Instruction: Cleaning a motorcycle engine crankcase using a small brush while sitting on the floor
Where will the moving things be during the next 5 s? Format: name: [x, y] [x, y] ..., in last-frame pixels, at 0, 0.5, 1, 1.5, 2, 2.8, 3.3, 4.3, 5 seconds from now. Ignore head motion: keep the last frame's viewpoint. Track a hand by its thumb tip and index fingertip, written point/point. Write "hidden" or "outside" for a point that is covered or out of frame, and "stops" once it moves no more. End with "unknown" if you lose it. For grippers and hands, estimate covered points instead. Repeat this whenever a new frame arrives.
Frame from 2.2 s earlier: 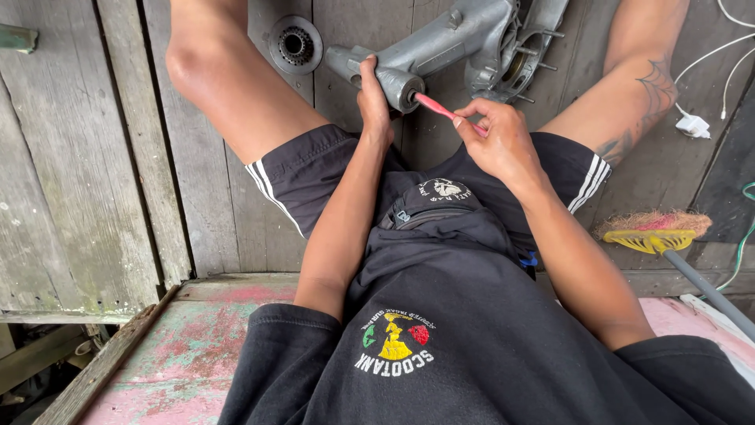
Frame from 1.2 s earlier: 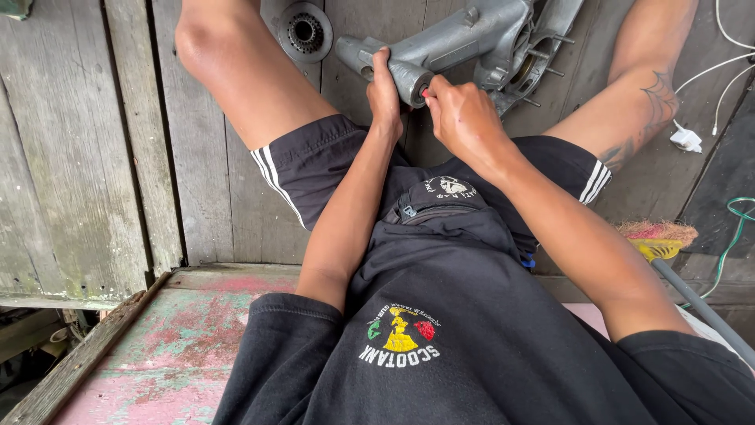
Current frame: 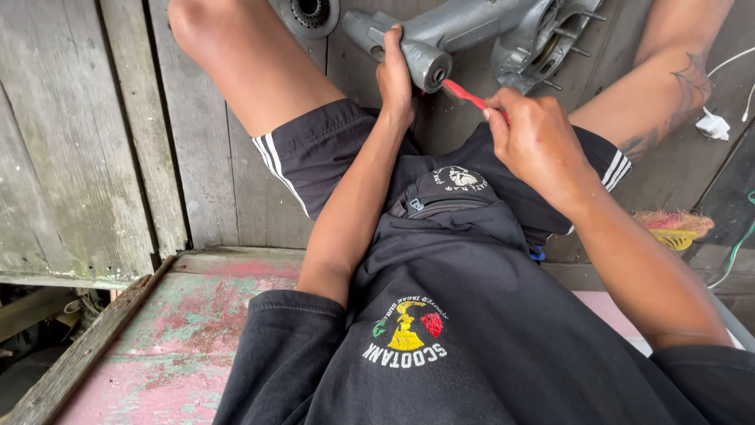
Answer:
red toothbrush: [472, 99] [464, 92] [442, 76] [448, 78] [445, 77] [514, 91] [499, 60] [473, 56] [514, 25]
grey metal engine crankcase: [505, 12] [507, 8] [511, 2] [512, 4] outside outside outside outside outside
left hand: [397, 28]/[415, 50] [396, 30]/[416, 50] [396, 28]/[419, 48] [396, 29]/[417, 49] [394, 28]/[417, 52] [398, 27]/[417, 50] [399, 27]/[416, 45] [396, 26]/[413, 42] [398, 26]/[407, 36]
right hand: [491, 113]/[490, 112] [475, 101]/[472, 100] [444, 83]/[446, 81] [451, 83]/[463, 97] [447, 78]/[463, 104] [538, 105]/[518, 130] [514, 80]/[508, 110] [482, 81]/[479, 113] [509, 58]/[487, 88]

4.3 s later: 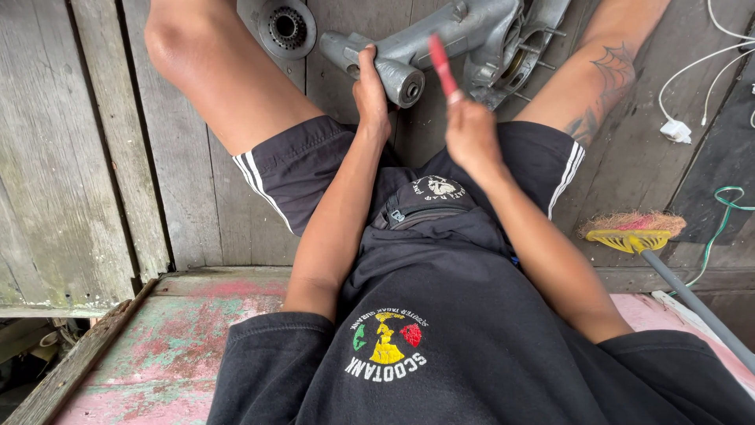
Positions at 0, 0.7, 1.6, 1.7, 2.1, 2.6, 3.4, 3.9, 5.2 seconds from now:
red toothbrush: [446, 74] [482, 45] [442, 82] [452, 68] [455, 62] [474, 49] [478, 42] [473, 49] [429, 85]
grey metal engine crankcase: [484, 18] [489, 9] [488, 1] outside outside [488, 1] outside outside [484, 10]
left hand: [370, 49]/[388, 63] [372, 48]/[382, 57] [377, 31]/[366, 63] [374, 35]/[365, 66] [373, 29]/[367, 61] [377, 38]/[371, 66] [371, 38]/[370, 69] stops
right hand: [456, 97]/[454, 127] [479, 76]/[461, 104] [444, 98]/[419, 115] [453, 89]/[425, 109] [452, 82]/[425, 101] [470, 66]/[437, 91] [465, 66]/[437, 82] [462, 75]/[438, 93] [434, 105]/[418, 131]

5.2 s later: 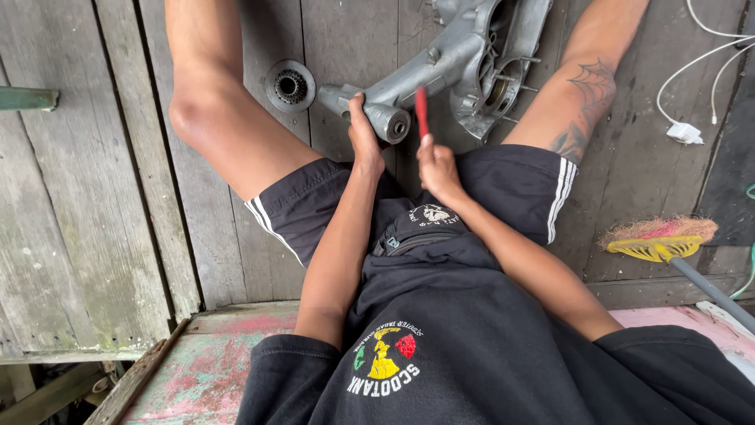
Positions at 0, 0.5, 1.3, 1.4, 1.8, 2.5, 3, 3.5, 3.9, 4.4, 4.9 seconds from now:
red toothbrush: [422, 119] [455, 95] [428, 123] [435, 117] [451, 104] [463, 83] [455, 93] [465, 75] [460, 85] [462, 71] [436, 104]
right hand: [429, 136]/[417, 161] [454, 125]/[438, 146] [438, 139]/[430, 163] [444, 133]/[434, 156] [454, 128]/[437, 150] [462, 108]/[441, 129] [454, 117]/[434, 140] [459, 102]/[436, 119] [455, 109]/[435, 129] [455, 96]/[430, 118] [432, 126]/[418, 152]

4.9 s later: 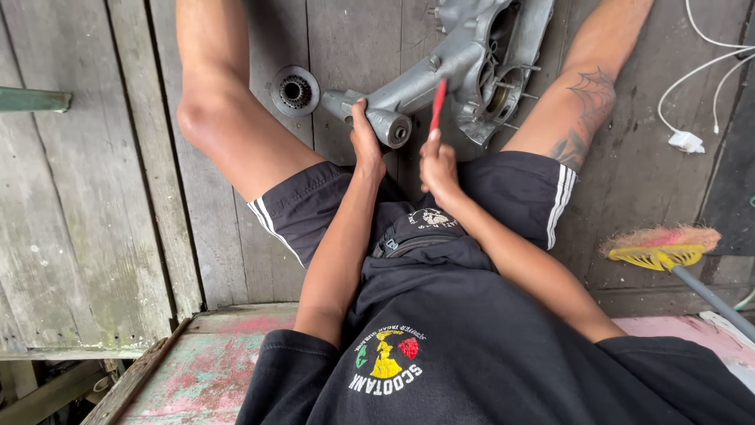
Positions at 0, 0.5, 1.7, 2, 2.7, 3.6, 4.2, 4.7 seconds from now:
red toothbrush: [438, 110] [415, 126] [442, 111] [462, 96] [477, 83] [445, 55] [458, 59] [460, 62]
grey metal engine crankcase: [464, 54] [461, 54] [460, 56] [462, 53] [467, 48] [453, 37] [457, 41] [458, 42]
right hand: [434, 132]/[420, 156] [424, 145]/[417, 168] [453, 132]/[443, 157] [469, 120]/[454, 146] [498, 93]/[491, 86] [458, 60]/[467, 65] [468, 67]/[472, 56] [474, 75]/[484, 73]

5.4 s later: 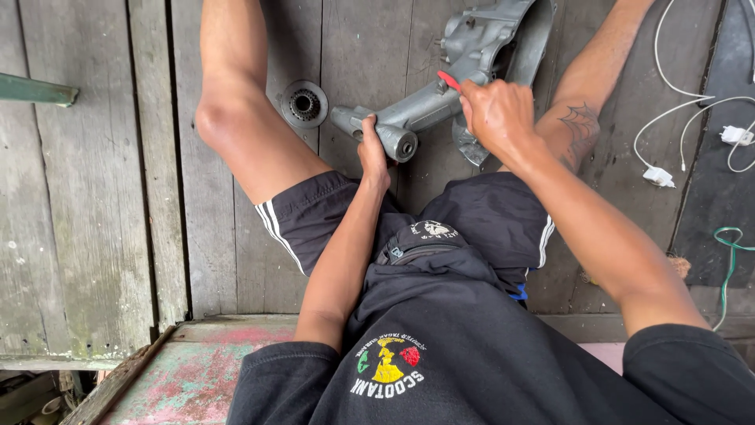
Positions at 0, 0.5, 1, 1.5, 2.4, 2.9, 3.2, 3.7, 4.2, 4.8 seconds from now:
red toothbrush: [455, 85] [451, 139] [448, 140] [457, 138] [487, 116] [462, 120] [482, 113] [468, 117] [434, 135] [460, 122]
left hand: [371, 117]/[387, 129] [374, 112]/[383, 135] [374, 112]/[380, 135] [376, 109]/[379, 132] [373, 104]/[369, 127] [369, 107]/[363, 133] [386, 136]/[363, 130] [401, 139]/[366, 129] [370, 109]/[350, 138] [393, 118]/[392, 127]
right hand: [473, 99]/[482, 114] [456, 150]/[454, 144] [452, 152]/[451, 146] [457, 148]/[458, 141] [486, 133]/[488, 124] [462, 137]/[461, 133] [481, 128]/[482, 123] [469, 131]/[468, 135] [437, 151]/[437, 147] [464, 137]/[462, 136]

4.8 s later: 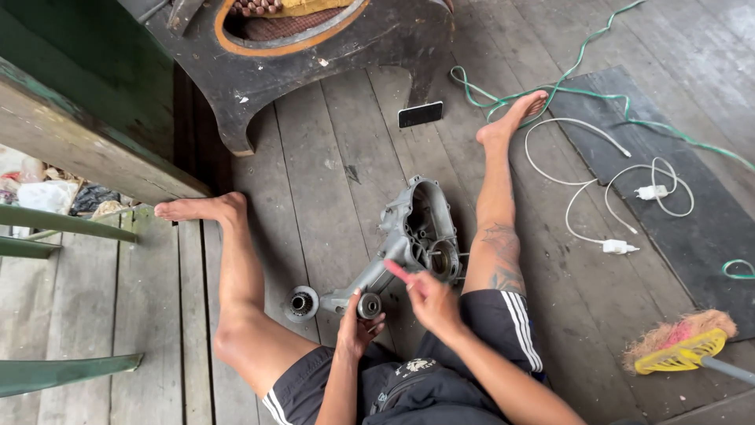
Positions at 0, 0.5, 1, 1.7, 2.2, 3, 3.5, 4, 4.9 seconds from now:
red toothbrush: [403, 275] [414, 264] [402, 272] [401, 283] [414, 262] [416, 263] [406, 277] [385, 296] [394, 298]
right hand: [411, 285]/[411, 284] [419, 273]/[419, 271] [406, 282]/[407, 281] [409, 292]/[408, 294] [423, 272]/[421, 274] [423, 271]/[421, 273] [412, 288]/[411, 286] [397, 306]/[396, 308] [403, 309]/[402, 316]

